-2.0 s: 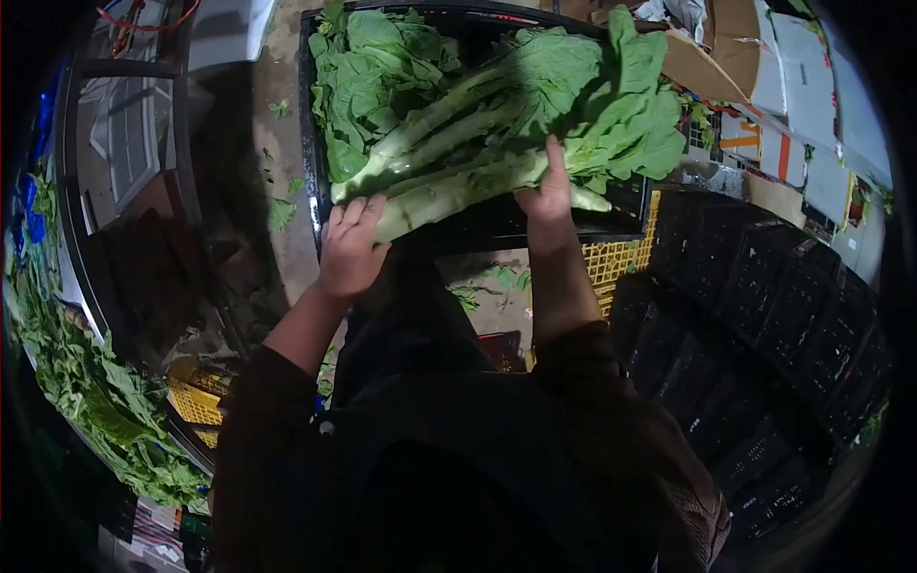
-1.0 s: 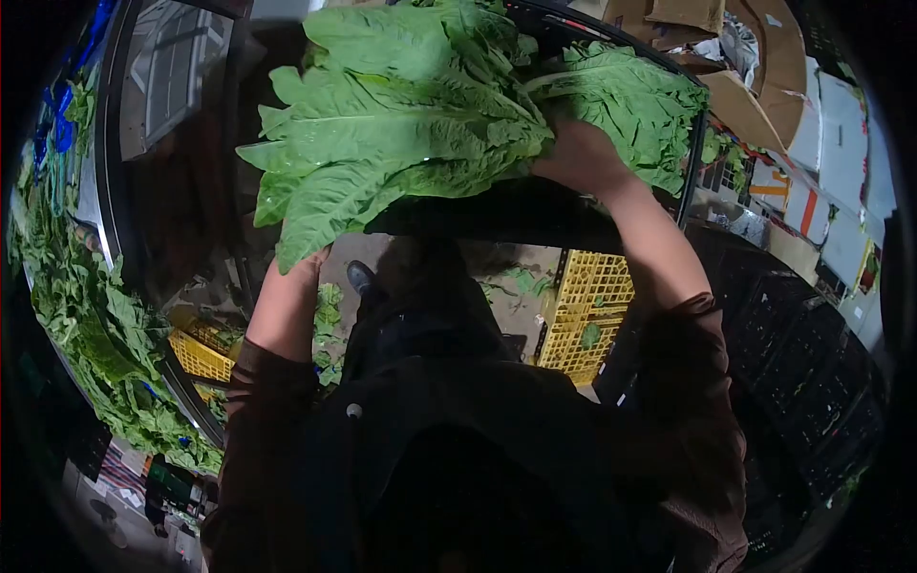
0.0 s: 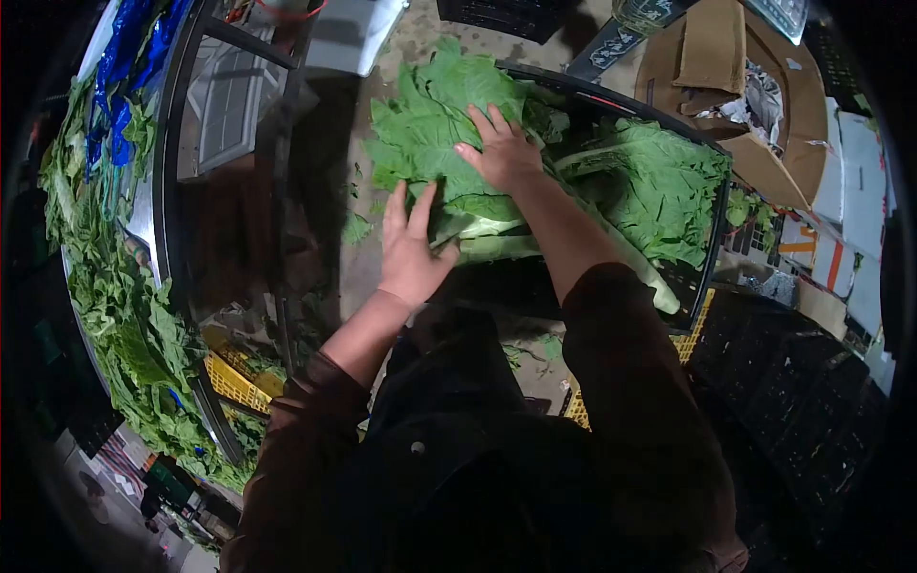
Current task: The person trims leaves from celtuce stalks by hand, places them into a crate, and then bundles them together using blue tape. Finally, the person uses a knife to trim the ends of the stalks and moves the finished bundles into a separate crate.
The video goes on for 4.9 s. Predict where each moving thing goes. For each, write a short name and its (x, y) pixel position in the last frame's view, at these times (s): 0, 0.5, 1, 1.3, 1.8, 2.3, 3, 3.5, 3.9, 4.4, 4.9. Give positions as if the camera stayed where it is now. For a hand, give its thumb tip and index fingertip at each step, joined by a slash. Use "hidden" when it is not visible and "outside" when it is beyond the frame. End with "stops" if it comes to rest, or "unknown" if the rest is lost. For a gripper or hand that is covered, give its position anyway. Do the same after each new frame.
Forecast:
leafy celtuce stalk: (552, 175) (544, 174) (565, 173) (565, 174) (555, 176) (545, 152) hidden hidden hidden hidden hidden
large pile of loose celtuce leaves: (122, 327) (122, 327) (122, 327) (122, 327) (122, 327) (122, 327) (122, 327) (153, 395) (130, 416) (128, 399) (139, 396)
left hand: (448, 244)/(432, 183) (459, 240)/(454, 182) (496, 191)/(484, 142) (501, 191)/(481, 143) (481, 275)/(469, 228) (375, 402)/(362, 372) (211, 475)/(189, 469) (218, 473)/(203, 479) (202, 468)/(193, 473) (159, 447)/(162, 458) (162, 436)/(166, 451)
right hand: (460, 147)/(476, 104) (477, 128)/(497, 99) (559, 195)/(580, 169) (557, 196)/(578, 169) (455, 135)/(464, 95) (468, 145)/(475, 103) (133, 377)/(105, 343) (110, 348)/(89, 315) (142, 461)/(126, 448) (119, 413)/(112, 387) (115, 379)/(104, 341)

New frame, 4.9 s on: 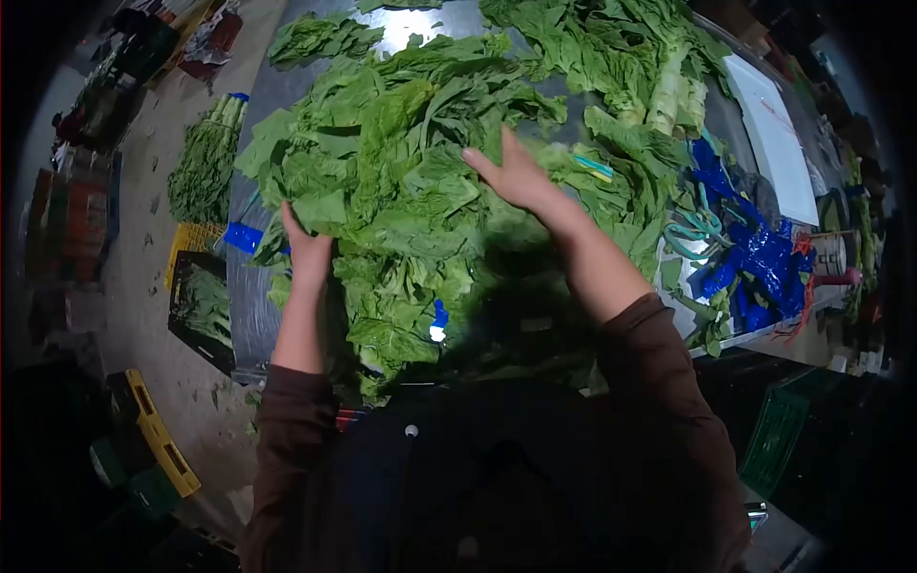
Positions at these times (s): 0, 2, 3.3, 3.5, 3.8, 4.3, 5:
large pile of loose celtuce leaves: (394, 165) (496, 50) (250, 493) (282, 492) (304, 494) (303, 475) (303, 475)
teal tie strap: (593, 166) (593, 166) (593, 166) (593, 166) (593, 166) (593, 166) (276, 429)
right hand: (464, 157)/(505, 123) outside/(452, 2) (217, 529)/(203, 520) (265, 529)/(246, 529) (295, 526)/(280, 530) (245, 459)/(234, 454) (246, 376)/(234, 372)

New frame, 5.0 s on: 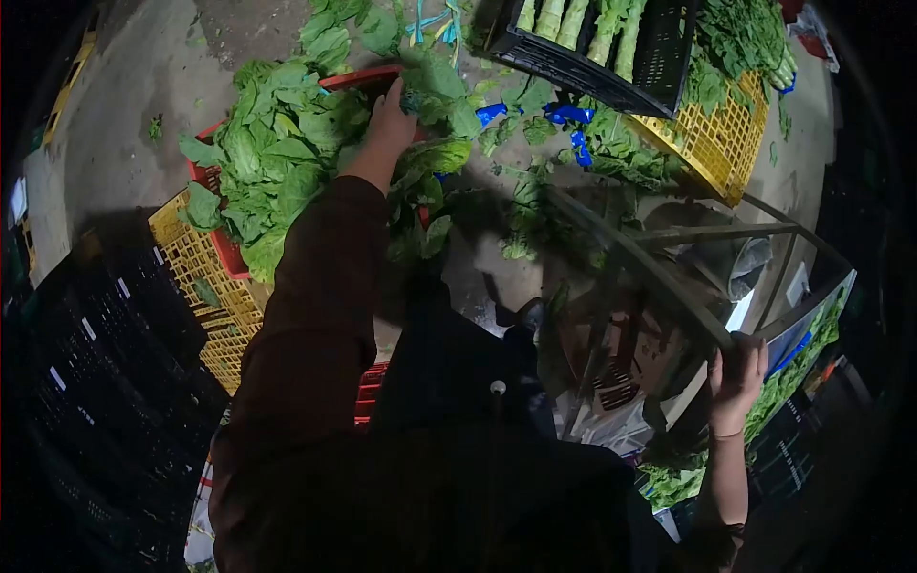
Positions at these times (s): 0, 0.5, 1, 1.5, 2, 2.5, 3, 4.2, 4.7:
teal tie strap: (408, 103) (364, 131) hidden outside (709, 539) outside (606, 523) (606, 523) hidden
long blue tape strip: (789, 355) (789, 355) (789, 355) (789, 355) (789, 355) (789, 355) (789, 355) (755, 397) (753, 404)
pile of loose celtuce leaves: hidden hidden hidden (629, 472) (629, 472) (629, 472) (632, 461) (680, 388) (676, 365)
left hand: (413, 112)/(398, 85) (341, 147)/(339, 135) unknown
right hand: (723, 352)/(739, 337) (728, 352)/(737, 338) (725, 353)/(738, 340) (595, 515)/(678, 508) (693, 559)/(699, 542) outside (623, 512)/(654, 509) (727, 469)/(733, 466) (744, 446)/(736, 450)

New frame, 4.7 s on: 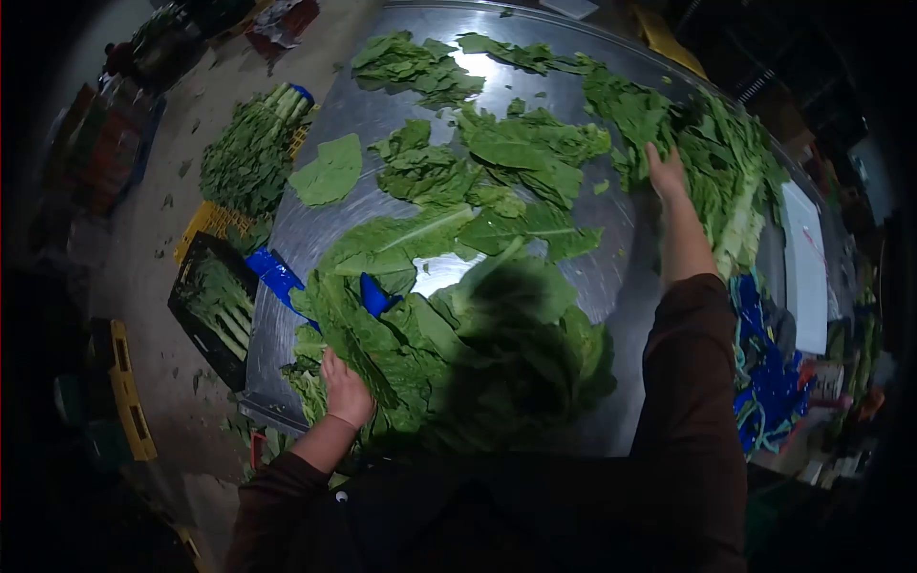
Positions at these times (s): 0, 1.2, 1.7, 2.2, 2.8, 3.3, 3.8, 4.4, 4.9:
long blue tape strip: (372, 295) (372, 295) (323, 299) (324, 304) (372, 276) (665, 248) (724, 305) (754, 339) (754, 339)
pile of loose celtuce leaves: (451, 322) (442, 319) (433, 303) (426, 320) (435, 351) (469, 365) (462, 319) (428, 315) (408, 319)
left hand: (366, 382)/(353, 354) (379, 377)/(361, 349) (373, 379)/(365, 352) (376, 399)/(384, 379) (346, 412)/(345, 394) (463, 356)/(387, 285) (375, 342)/(362, 319) (378, 393)/(315, 330) (403, 396)/(374, 357)
right hand: (645, 143)/(672, 145) (451, 213)/(481, 183) (272, 332)/(282, 284) (296, 342)/(297, 283) (266, 206)/(301, 169) (855, 324)/(846, 312) unknown

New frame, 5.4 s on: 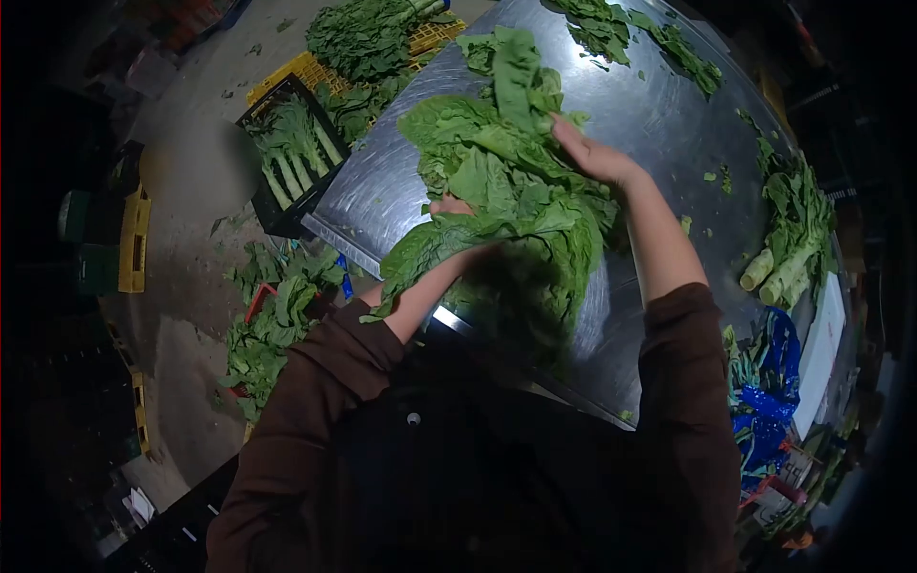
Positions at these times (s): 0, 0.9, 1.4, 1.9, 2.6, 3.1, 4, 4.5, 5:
pile of loose celtuce leaves: (509, 201) (457, 178) (374, 271) (308, 336) (327, 278) stops
left hand: (512, 226)/(506, 202) (341, 229)/(356, 209) (274, 290)/(276, 265) (263, 377)/(265, 360) (329, 232)/(341, 231) (659, 140)/(665, 114) (683, 189)/(681, 174) (650, 157)/(644, 140) (640, 124)/(642, 110)
right hand: (561, 132)/(546, 123) (351, 260)/(368, 158) (306, 311)/(264, 250) (267, 371)/(243, 344) (666, 114)/(675, 91) (760, 219)/(769, 230) (677, 208)/(678, 196) (701, 216)/(703, 213) (695, 118)/(709, 109)

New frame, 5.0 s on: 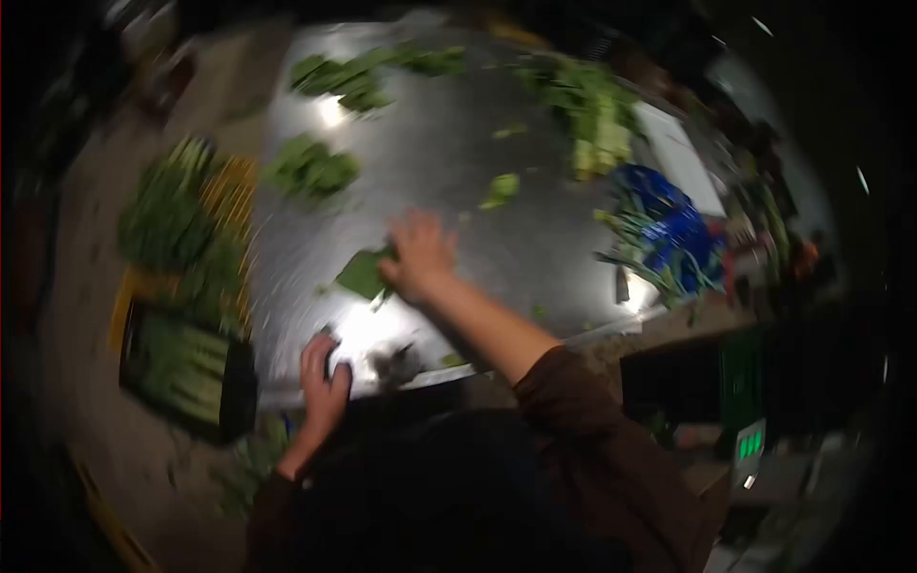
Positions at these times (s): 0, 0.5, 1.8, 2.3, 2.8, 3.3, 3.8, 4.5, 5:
black crate with five trimmed celtuce stalks: (186, 372) (186, 372) (190, 361) (177, 388) (191, 405) (191, 398) (177, 399) (170, 394) (155, 388)
left hand: (340, 368)/(331, 347) (268, 428)/(267, 428) (231, 392)/(232, 388) (194, 427)/(197, 426) (209, 455)/(213, 456) (193, 444)/(195, 445) (181, 448)/(181, 449) (175, 442)/(178, 442) (154, 440)/(155, 439)
right hand: (386, 267)/(394, 228) (234, 325)/(231, 315) (248, 319)/(243, 318) (244, 321)/(243, 317) (235, 322)/(235, 317) (234, 319)/(241, 315) (230, 326)/(235, 310) (188, 350)/(194, 339) (167, 342)/(175, 339)

